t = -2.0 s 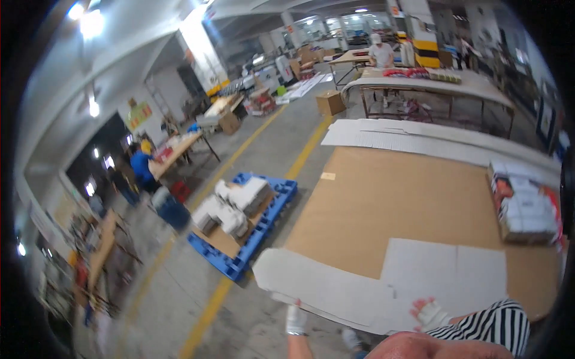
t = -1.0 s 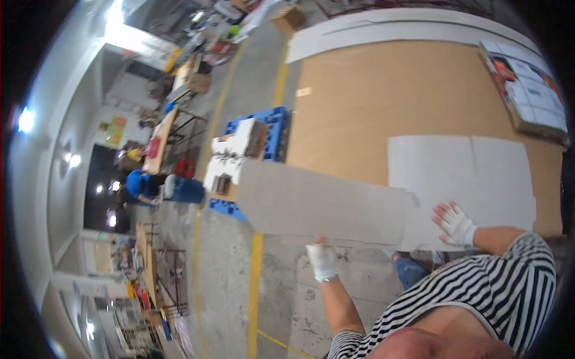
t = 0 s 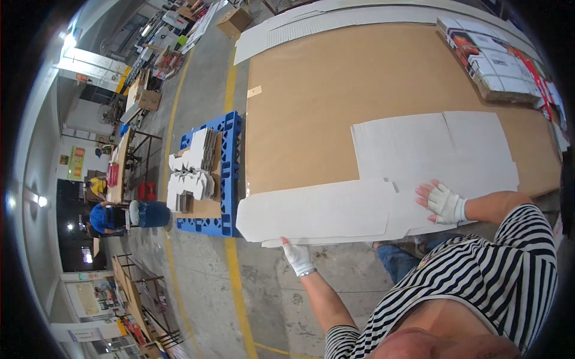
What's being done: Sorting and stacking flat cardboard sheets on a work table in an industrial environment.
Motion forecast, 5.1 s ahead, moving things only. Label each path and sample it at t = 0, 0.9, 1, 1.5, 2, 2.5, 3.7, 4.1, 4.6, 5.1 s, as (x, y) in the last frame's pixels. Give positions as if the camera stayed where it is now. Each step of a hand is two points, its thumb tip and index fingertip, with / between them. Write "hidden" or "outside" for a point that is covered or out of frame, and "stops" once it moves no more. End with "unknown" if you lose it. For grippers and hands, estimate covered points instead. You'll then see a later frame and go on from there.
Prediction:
left hand: (279, 238)/(284, 225) (291, 228)/(286, 227) (290, 234)/(282, 234) (286, 233)/(289, 231) (289, 231)/(287, 228) (291, 231)/(297, 234) (289, 231)/(286, 231) (290, 230)/(284, 229) (278, 236)/(282, 232) (257, 231)/(260, 231)
right hand: (431, 220)/(419, 199) (412, 221)/(398, 198) (410, 221)/(396, 198) (412, 220)/(399, 199) (419, 220)/(405, 198) (423, 219)/(409, 198) (425, 216)/(412, 195) (425, 220)/(412, 198) (423, 216)/(408, 196) (401, 175)/(386, 159)

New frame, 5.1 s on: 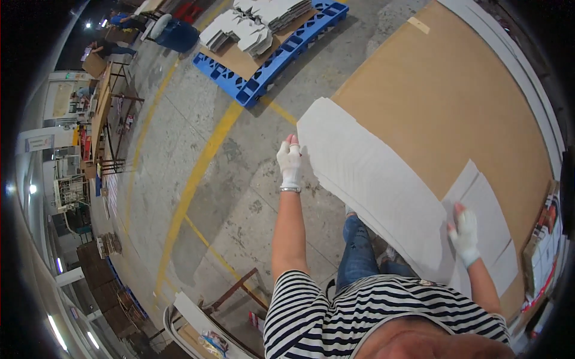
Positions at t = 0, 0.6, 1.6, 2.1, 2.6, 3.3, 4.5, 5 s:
stack of white die-cut cardboard sheets: (422, 224) (378, 198) stops
left hand: (293, 139)/(293, 139) (300, 134)/(306, 137) (309, 135)/(313, 139) stops
right hand: (451, 227)/(456, 206) (353, 130)/(359, 129) (362, 134)/(368, 134) (360, 141)/(364, 128) (358, 148)/(362, 127) (360, 144)/(362, 135) (358, 143)/(359, 126) (360, 150)/(355, 126)

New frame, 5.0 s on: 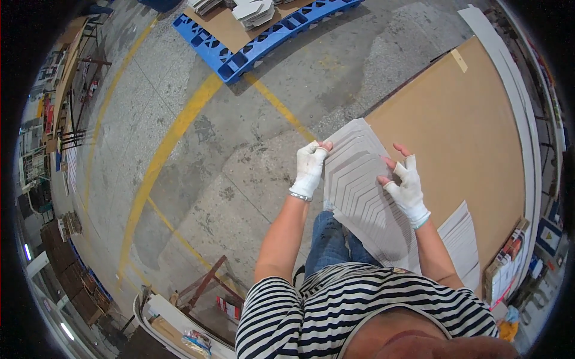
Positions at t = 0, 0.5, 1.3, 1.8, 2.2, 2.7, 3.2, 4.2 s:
stack of white die-cut cardboard sheets: (393, 232) (396, 232) (399, 234) (401, 232) (405, 230) (400, 234) (410, 250) (401, 244)
left hand: (329, 144)/(330, 151) (331, 151)/(330, 152) (340, 156)/(339, 153) (334, 151)/(335, 145) (333, 147)/(333, 143) (327, 141)/(329, 139) (317, 147)/(320, 146) (322, 143)/(324, 142)
right hand: (384, 182)/(385, 156) (382, 176)/(384, 146) (388, 177)/(390, 168) (390, 168)/(385, 161) (403, 193)/(393, 184) (391, 201)/(393, 199) (400, 223)/(396, 215) (409, 231)/(406, 222)

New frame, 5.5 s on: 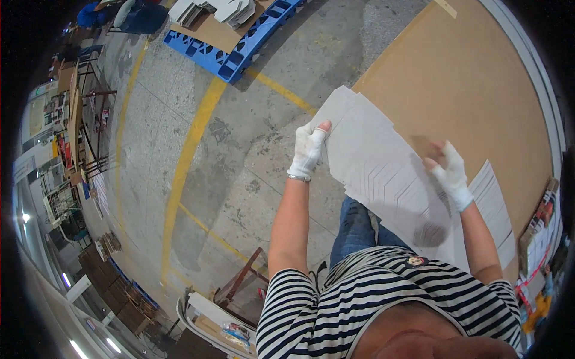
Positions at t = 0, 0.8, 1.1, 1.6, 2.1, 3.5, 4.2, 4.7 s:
left hand: (328, 124)/(331, 123) (331, 125)/(333, 128) (334, 128)/(333, 121) (334, 127)/(332, 122) (339, 130)/(336, 121) stops
right hand: (428, 163)/(432, 143) (384, 145)/(394, 132) (392, 134)/(400, 131) (388, 141)/(390, 125) (386, 135)/(384, 129) (391, 143)/(396, 124) (394, 135)/(402, 137) (408, 139)/(405, 137)

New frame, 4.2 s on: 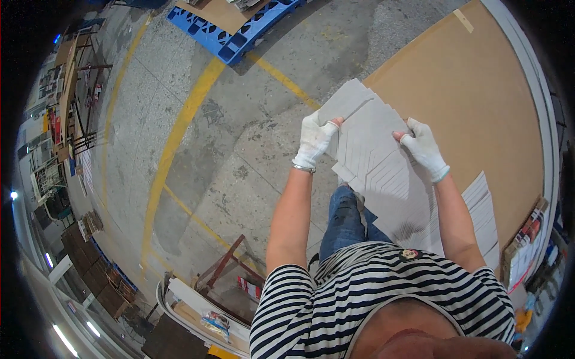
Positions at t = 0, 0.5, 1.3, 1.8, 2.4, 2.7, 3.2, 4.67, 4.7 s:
left hand: (340, 120)/(338, 113) (340, 121)/(338, 113) (338, 120)/(334, 111) (341, 122)/(335, 112) (345, 144)/(337, 135) (345, 147)/(333, 138) (343, 146)/(333, 135) (351, 154)/(343, 144) (352, 154)/(343, 144)
right hand: (395, 135)/(403, 138) (409, 140)/(406, 138) (398, 149)/(395, 140) (399, 151)/(401, 151) (406, 148)/(407, 144) (404, 147)/(405, 145) (403, 142)/(406, 144) (406, 152)/(410, 154) (406, 152)/(410, 154)

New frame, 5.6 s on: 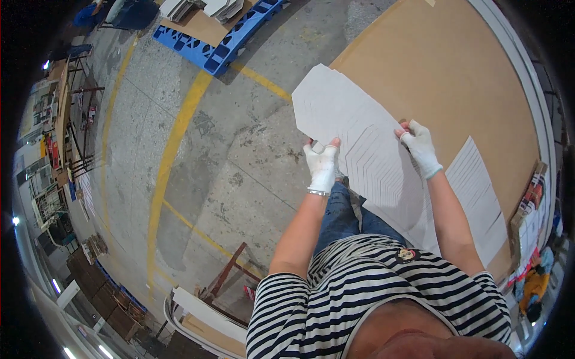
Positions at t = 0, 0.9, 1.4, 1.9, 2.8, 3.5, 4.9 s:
stack of white die-cut cardboard sheets: (402, 190) (400, 191) (394, 189) (409, 196) (409, 194) (410, 195) (416, 196)
left hand: (338, 139)/(318, 136) (346, 142)/(342, 143) (340, 142)/(341, 142) (344, 147)/(340, 148) (349, 155)/(349, 164) (352, 155)/(350, 159) (363, 165)/(356, 164)
right hand: (398, 132)/(400, 131) (395, 155)/(400, 141) (393, 157)/(395, 139) (400, 144)/(409, 145) (400, 144)/(408, 136) (406, 147)/(412, 141) (415, 155)/(417, 158)

